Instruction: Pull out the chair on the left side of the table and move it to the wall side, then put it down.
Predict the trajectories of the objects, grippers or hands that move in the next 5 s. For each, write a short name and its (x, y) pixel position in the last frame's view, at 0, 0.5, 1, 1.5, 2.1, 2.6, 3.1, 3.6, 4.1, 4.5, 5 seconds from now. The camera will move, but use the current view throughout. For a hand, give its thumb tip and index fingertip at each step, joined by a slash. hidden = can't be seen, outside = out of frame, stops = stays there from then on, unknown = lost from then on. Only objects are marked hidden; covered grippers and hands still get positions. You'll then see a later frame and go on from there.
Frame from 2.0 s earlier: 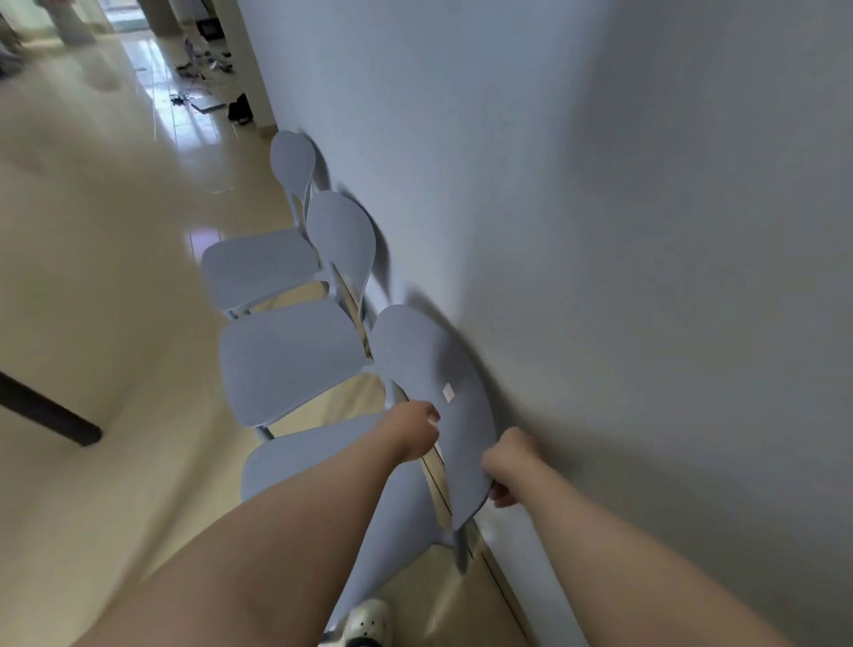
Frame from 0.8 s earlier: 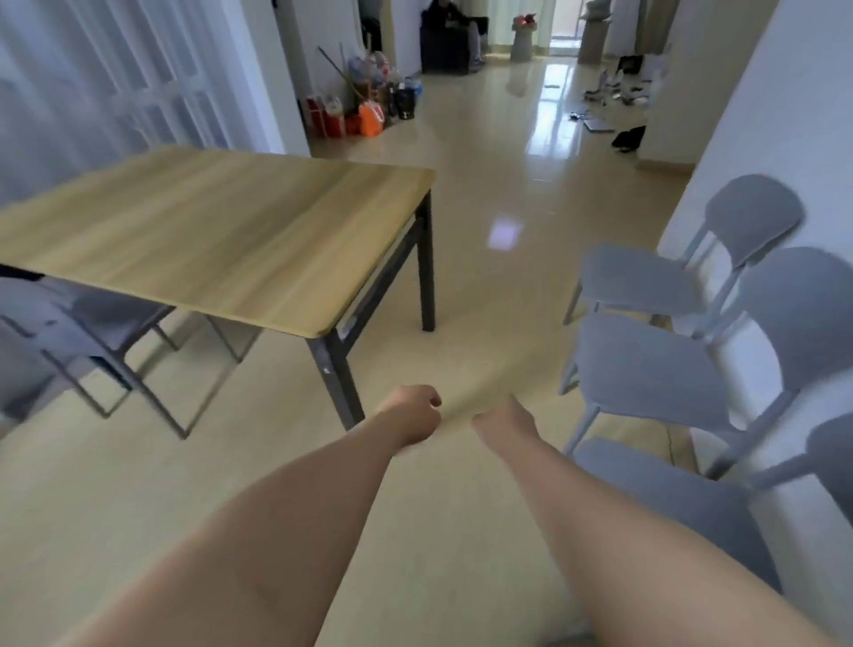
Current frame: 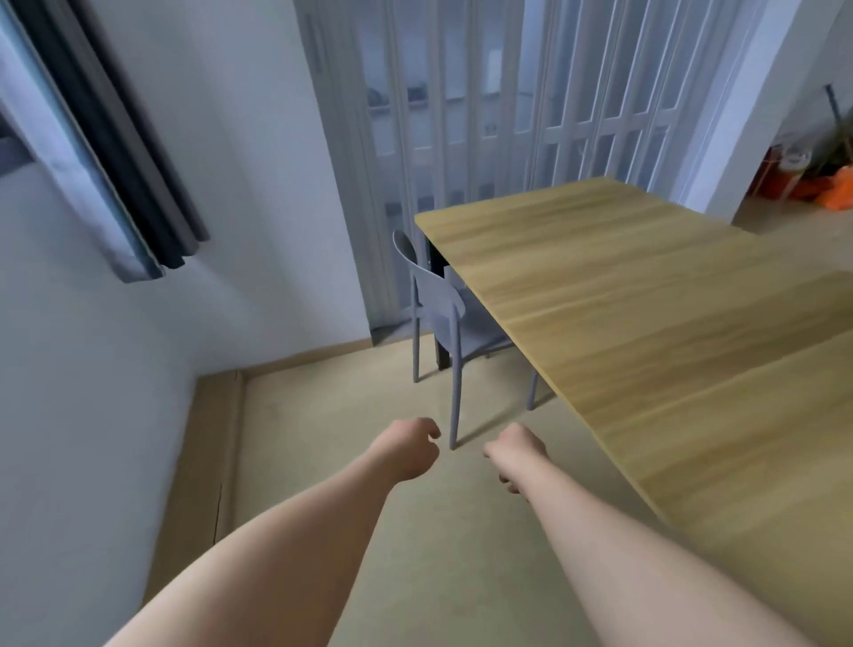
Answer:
gray plastic chair: (460, 327) (460, 327) (437, 302) (441, 308) (444, 326) (440, 331) (416, 349) (392, 391) (381, 436) (417, 553) (480, 638)
left hand: (428, 441)/(437, 431) (392, 322)/(400, 321) (382, 251)/(392, 252) (395, 250)/(402, 260) (387, 265)/(391, 272) (371, 282)/(385, 292) (332, 324)/(350, 333) (286, 417)/(305, 420) (287, 488)/(298, 497) outside outside
right hand: (492, 446)/(494, 445) (444, 327)/(445, 331) (415, 251)/(418, 252) (412, 263)/(409, 258) (399, 270)/(397, 271) (399, 294)/(396, 298) (367, 334)/(366, 336) (329, 423)/(328, 417) (351, 495)/(347, 484) outside outside

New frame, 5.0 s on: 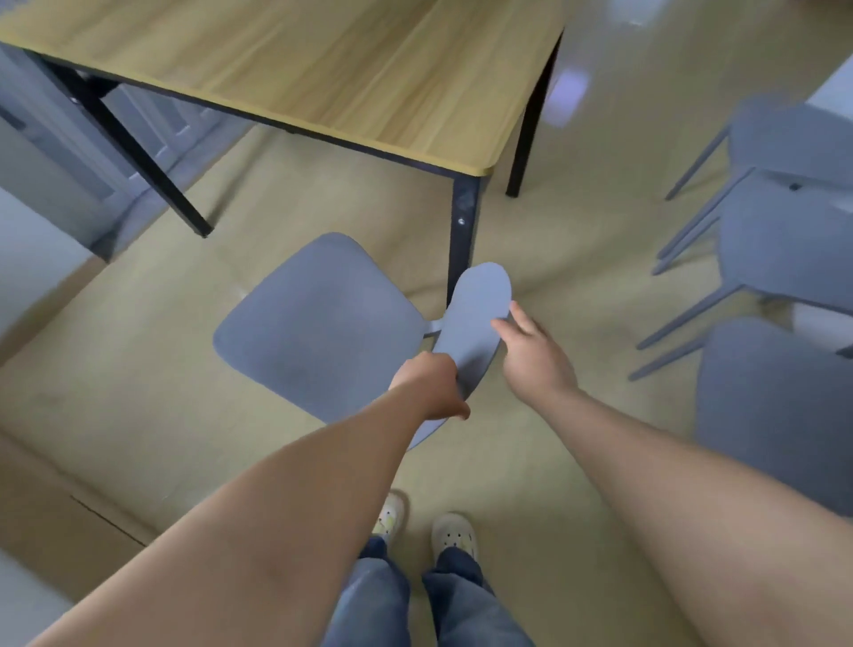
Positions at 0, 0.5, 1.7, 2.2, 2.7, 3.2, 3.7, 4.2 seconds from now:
gray plastic chair: (367, 340) (347, 333) (582, 552) (618, 628) outside outside outside outside
left hand: (466, 406)/(449, 399) (397, 386)/(440, 382) (710, 573)/(722, 597) outside outside outside outside outside
right hand: (520, 347)/(496, 319) (447, 355)/(480, 320) outside outside outside outside outside outside

